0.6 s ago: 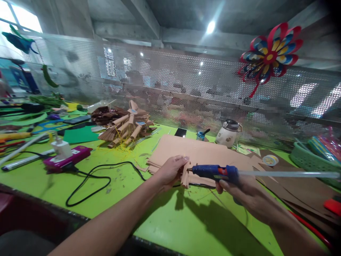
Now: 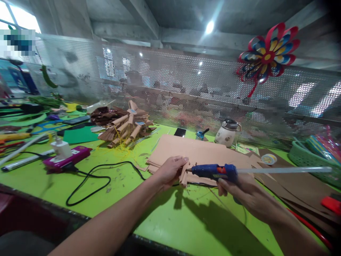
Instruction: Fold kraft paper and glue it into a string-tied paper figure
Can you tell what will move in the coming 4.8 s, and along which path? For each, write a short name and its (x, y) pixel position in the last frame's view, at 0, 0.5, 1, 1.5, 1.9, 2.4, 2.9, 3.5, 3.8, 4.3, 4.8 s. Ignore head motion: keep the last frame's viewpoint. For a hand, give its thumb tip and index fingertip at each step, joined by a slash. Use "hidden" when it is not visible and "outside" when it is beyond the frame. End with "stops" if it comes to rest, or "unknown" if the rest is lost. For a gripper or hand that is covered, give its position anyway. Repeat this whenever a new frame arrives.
blue hot glue gun: (218, 172) (218, 174) (218, 177) (218, 180) (218, 181) (218, 180) (219, 178) (220, 178) (219, 181) (220, 180) (220, 183)
right hand: (220, 182)/(223, 194) (221, 185)/(224, 197) (222, 188)/(225, 199) (222, 191)/(225, 202) (222, 192)/(226, 204) (222, 192)/(225, 205) (222, 189)/(226, 204) (224, 189)/(227, 205) (223, 192)/(225, 206) stops

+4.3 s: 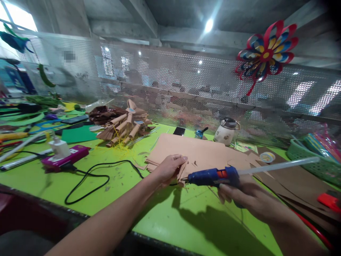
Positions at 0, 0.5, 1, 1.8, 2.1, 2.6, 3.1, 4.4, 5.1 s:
blue hot glue gun: (218, 177) (217, 180) (217, 169) (219, 167) (219, 176) (218, 168) (227, 150) (201, 151) (201, 151)
pleated kraft paper piece: (182, 173) (182, 173) (183, 173) (183, 174) (183, 173) (183, 173) (183, 171) (188, 168) (189, 168)
right hand: (221, 188)/(224, 202) (221, 190)/(224, 204) (219, 177)/(222, 196) (220, 174)/(224, 193) (222, 182)/(225, 202) (220, 177)/(224, 197) (225, 157)/(223, 166) (192, 172)/(189, 174) (190, 179)/(192, 163)

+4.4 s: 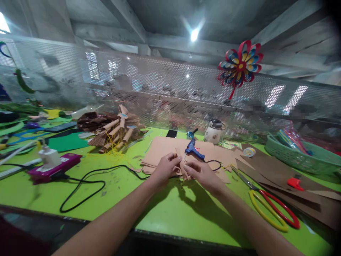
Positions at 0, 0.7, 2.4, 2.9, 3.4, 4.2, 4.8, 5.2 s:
left hand: (184, 158)/(182, 160) (185, 158)/(183, 161) (188, 162)/(188, 164) (190, 171)/(189, 162) (190, 168)/(188, 162) (186, 160)/(186, 163) (190, 165)/(188, 165) (189, 164)/(189, 162)
right hand: (185, 169)/(182, 171) (184, 175)/(185, 162) (184, 173)/(187, 159) (185, 174)/(187, 158) (185, 173)/(188, 158) (187, 169)/(187, 158) (186, 172)/(188, 158) (186, 173)/(187, 159)

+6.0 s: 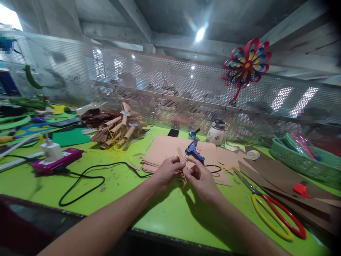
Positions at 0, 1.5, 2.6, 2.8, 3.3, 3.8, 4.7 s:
pleated kraft paper piece: (184, 166) (182, 154) (182, 155) (186, 153) (196, 151) (186, 155) (185, 157)
left hand: (188, 163)/(187, 163) (185, 165)/(188, 150) (179, 165)/(183, 145) (173, 156)/(176, 139) (183, 151)/(183, 155) (182, 152)/(186, 151) (186, 160)/(185, 151)
right hand: (186, 173)/(186, 159) (194, 169)/(194, 153) (197, 168)/(192, 162) (200, 165)/(196, 160) (205, 162)/(203, 158) (196, 170)/(189, 161) (196, 163)/(194, 160)

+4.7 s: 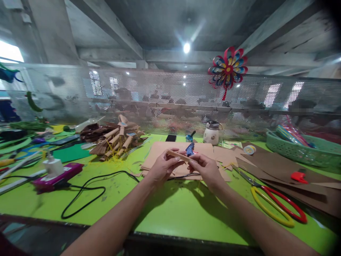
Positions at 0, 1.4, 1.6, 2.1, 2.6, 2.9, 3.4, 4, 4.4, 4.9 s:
pleated kraft paper piece: (180, 156) (180, 174) (180, 180) (179, 176) (179, 175) (180, 175) stops
left hand: (181, 159)/(179, 152) (186, 169)/(189, 174) (185, 173)/(190, 175) (184, 172)/(187, 173) (185, 170)/(189, 170) (186, 172)/(191, 173) (187, 173)/(191, 179) stops
right hand: (190, 161)/(189, 159) (191, 169)/(186, 161) (190, 171)/(185, 162) (187, 167)/(192, 174) (186, 170)/(186, 172) (186, 172)/(186, 172) (188, 173)/(187, 172) (189, 172)/(189, 164) (191, 172)/(188, 162) (191, 174)/(187, 162)

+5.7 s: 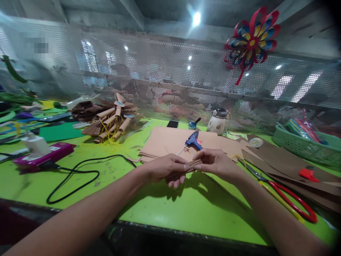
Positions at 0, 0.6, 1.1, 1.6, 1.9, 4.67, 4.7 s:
pleated kraft paper piece: (187, 168) (184, 172) (182, 160) (187, 142) (180, 147) (179, 131) (178, 132)
left hand: (191, 167)/(194, 174) (190, 173)/(193, 179) (180, 142)/(183, 150) (195, 154)/(199, 161) (189, 150)/(190, 146) (183, 134)/(185, 131) (182, 134)/(185, 131)
right hand: (196, 167)/(194, 163) (195, 172)/(191, 173) (200, 164)/(197, 165) (199, 154)/(196, 153) (189, 161)/(189, 162) (221, 148)/(230, 155) (224, 149)/(233, 156)

